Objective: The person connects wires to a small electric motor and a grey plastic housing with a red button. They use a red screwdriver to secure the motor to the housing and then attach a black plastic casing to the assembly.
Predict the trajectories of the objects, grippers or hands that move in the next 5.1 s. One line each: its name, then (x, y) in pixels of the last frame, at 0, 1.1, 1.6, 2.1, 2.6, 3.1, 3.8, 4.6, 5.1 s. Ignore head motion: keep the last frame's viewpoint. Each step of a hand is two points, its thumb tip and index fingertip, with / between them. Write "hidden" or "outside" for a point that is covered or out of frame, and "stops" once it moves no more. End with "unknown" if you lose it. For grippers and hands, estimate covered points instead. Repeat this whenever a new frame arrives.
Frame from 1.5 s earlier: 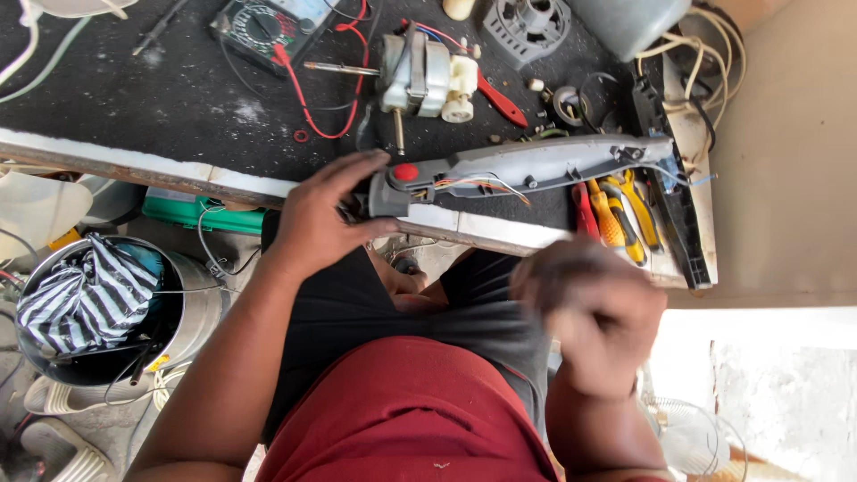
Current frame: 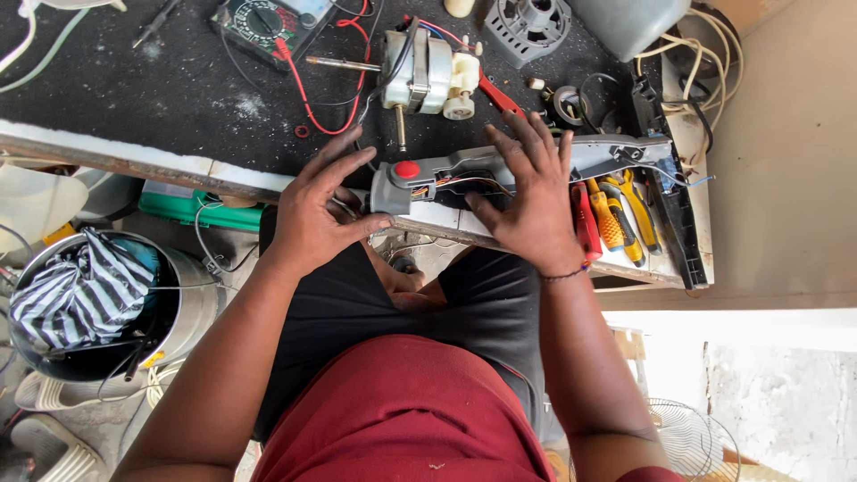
small electric fan motor: (423, 74) (423, 74) (423, 74) (426, 73) (429, 75) (421, 60) (264, 57) (271, 79) (260, 77)
left hand: (389, 218)/(370, 150) (389, 223)/(383, 164) (351, 56)/(379, 42) (394, 89)/(411, 17) (406, 93)/(415, 50) (401, 98)/(396, 40) (277, 101)/(236, 69) (288, 113)/(232, 78) (274, 118)/(205, 63)
right hand: (468, 198)/(486, 128) (410, 227)/(428, 150) (413, 209)/(428, 160) stops

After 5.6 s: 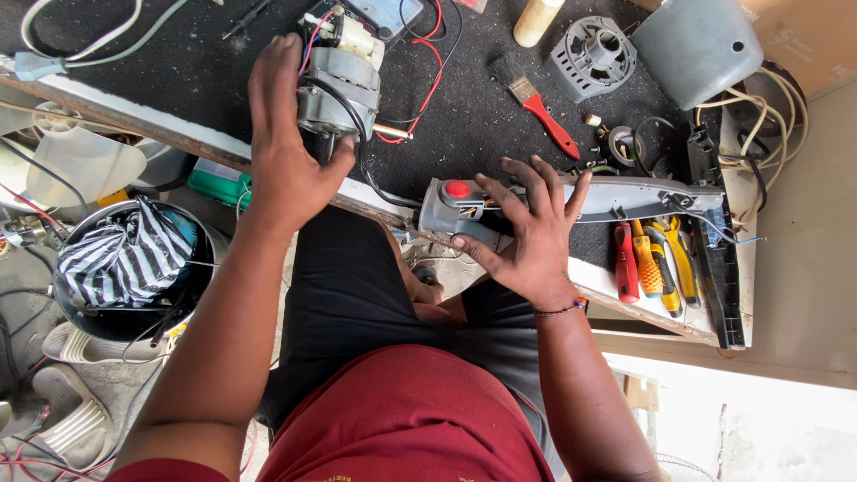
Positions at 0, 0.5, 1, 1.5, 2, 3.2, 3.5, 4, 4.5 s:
small white plastic sleeve: (592, 119) (592, 119) (592, 119) (592, 119) (592, 119) (594, 104) (497, 131) (421, 136) (393, 128)
left hand: (342, 135)/(291, 48) (347, 115)/(299, 42) (339, 118)/(275, 44) (340, 115)/(284, 47) (341, 113)/(297, 52) (342, 113)/(294, 54) (344, 111)/(297, 53) (340, 113)/(292, 52) (340, 112)/(272, 43)
right hand: (452, 241)/(477, 179) (395, 165)/(382, 155) (370, 160)/(374, 155) (368, 156)/(376, 157) (425, 153)/(423, 151) (595, 110)/(596, 105) (499, 142)/(495, 131) (428, 146)/(422, 136) (393, 141)/(391, 129)

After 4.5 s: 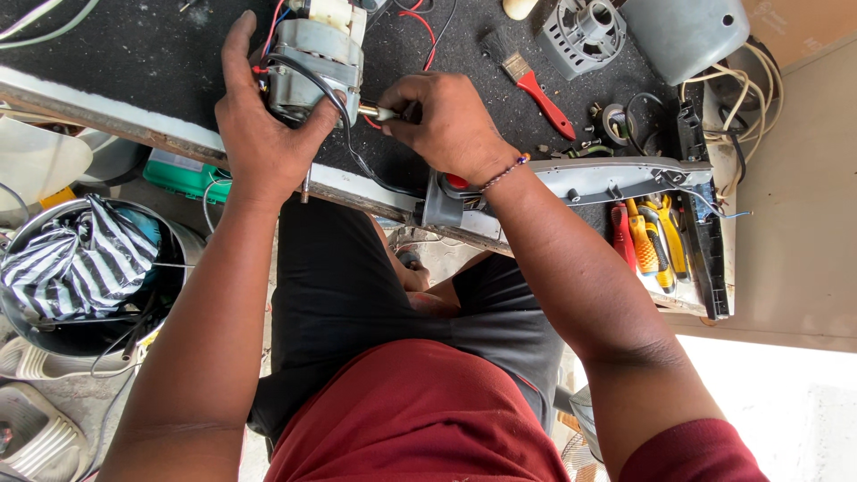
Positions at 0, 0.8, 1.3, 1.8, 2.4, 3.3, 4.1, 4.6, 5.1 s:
small electric fan motor: (317, 62) (318, 64) (318, 60) (318, 60) (318, 61) (318, 61) (316, 59) (323, 59) (321, 106)
small white plastic sleeve: (386, 114) (369, 114) (369, 113) (368, 113) (368, 113) (367, 114) (366, 111) (370, 113) (372, 159)
small red ring washer: hidden (452, 135) (405, 118) (404, 119) hidden hidden hidden hidden hidden
left hand: (330, 98)/(250, 19) (330, 102)/(260, 23) (329, 99)/(262, 25) (329, 100)/(260, 25) (329, 100)/(261, 25) (331, 100)/(262, 24) (324, 101)/(254, 17) (346, 103)/(302, 68) (337, 150)/(299, 109)
right hand: (387, 128)/(384, 115) (460, 141)/(454, 130) (415, 127)/(408, 116) (412, 137)/(404, 116) (397, 133)/(400, 116) (381, 119)/(386, 113) (484, 219)/(479, 151) (489, 208)/(487, 176) (506, 216)/(485, 183)

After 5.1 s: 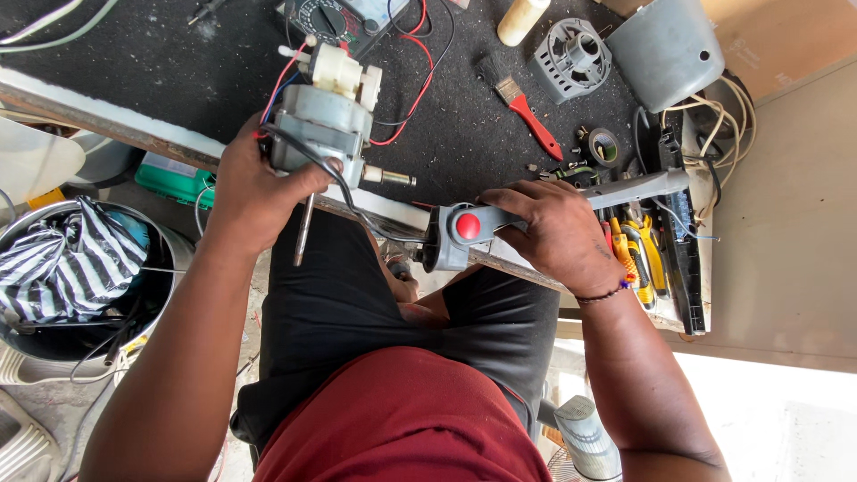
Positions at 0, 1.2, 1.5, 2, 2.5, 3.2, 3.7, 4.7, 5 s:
small electric fan motor: (324, 120) (330, 146) (344, 151) (358, 151) (370, 150) (384, 156) (398, 159) (416, 151) (449, 134)
grey plastic housing with red button: (560, 206) (582, 174) (583, 171) (583, 172) (583, 172) (566, 185) (567, 186) (584, 179) (595, 165)
small white plastic sleeve: (372, 173) (378, 194) hidden hidden hidden hidden hidden hidden hidden
left hand: (339, 162)/(302, 122) (351, 191)/(297, 134) (360, 195)/(315, 144) (372, 196)/(335, 143) (366, 175)/(330, 132) (383, 187)/(351, 125) (395, 205)/(359, 118) (412, 210)/(385, 120) (411, 203)/(437, 71)
right hand: (496, 230)/(478, 199) (520, 191)/(509, 158) (522, 188)/(512, 153) (521, 191)/(511, 156) (516, 190)/(504, 156) (498, 199)/(483, 163) (501, 201)/(483, 161) (473, 205)/(479, 147) (485, 183)/(506, 118)

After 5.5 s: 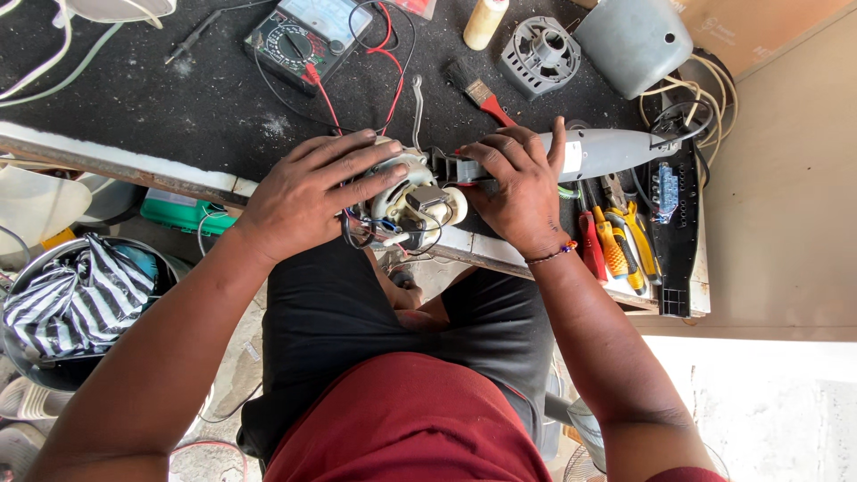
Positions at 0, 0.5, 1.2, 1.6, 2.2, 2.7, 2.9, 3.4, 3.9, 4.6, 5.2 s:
small electric fan motor: (407, 198) (404, 202) (394, 210) (398, 214) (378, 185) (365, 186) (364, 185) (371, 201) (371, 208) (363, 204) (372, 209)
grey plastic housing with red button: (562, 155) (561, 159) (558, 163) (558, 162) (560, 159) (550, 170) (549, 172) (552, 175) (551, 174) (543, 174) (542, 171)
left hand: (353, 189)/(404, 172) (360, 224)/(394, 172) (345, 260)/(381, 154) (415, 277)/(388, 167) (407, 245)/(357, 138) (396, 253)/(345, 138) (386, 216)/(348, 146) (419, 136)/(424, 129) (432, 158)/(417, 131) (428, 157)/(420, 123) (427, 160)/(429, 117)
right hand: (462, 180)/(462, 151) (470, 191)/(459, 148) (468, 204)/(463, 154) (466, 208)/(458, 158) (454, 191)/(444, 138) (442, 201)/(442, 146) (440, 201)/(441, 147) (440, 200)/(442, 151) (439, 201)/(441, 148) (465, 251)/(475, 216) (577, 269)/(601, 239)

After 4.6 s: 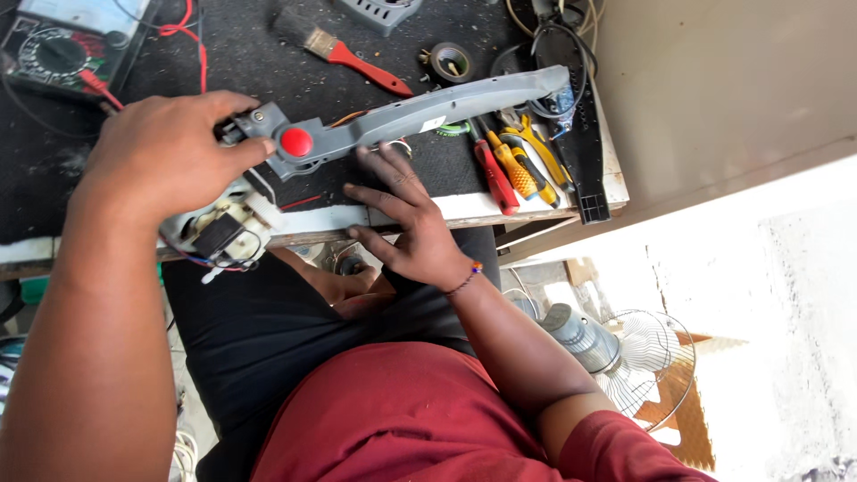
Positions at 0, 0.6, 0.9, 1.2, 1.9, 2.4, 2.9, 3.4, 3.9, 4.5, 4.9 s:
small electric fan motor: (217, 218) (231, 220) (234, 231) (234, 231) (245, 227) stops
grey plastic housing with red button: (408, 116) (403, 115) (394, 126) (382, 131) (380, 126) (380, 126) (382, 126) (385, 126) stops
red screwdriver: (493, 174) (489, 168) (523, 160) (602, 105) (257, 51) (219, 52) (224, 44) (170, 37) (194, 31) (164, 25) (170, 22)
left hand: (266, 141)/(250, 102) (267, 144)/(256, 93) (271, 159)/(247, 129) (256, 155)/(243, 125) (263, 152)/(265, 113) (260, 150)/(259, 116) (262, 150)/(259, 117) (263, 149)/(259, 123) (265, 149)/(258, 128) (260, 149)/(256, 125) (262, 150)/(253, 119)
right hand: (351, 230)/(346, 190) (488, 203)/(501, 164) (535, 176)/(536, 148) (645, 113)/(664, 86) (266, 22)/outside (227, 24)/outside (234, 18)/outside (216, 15)/outside (188, 5)/outside (197, 0)/outside (187, 1)/outside

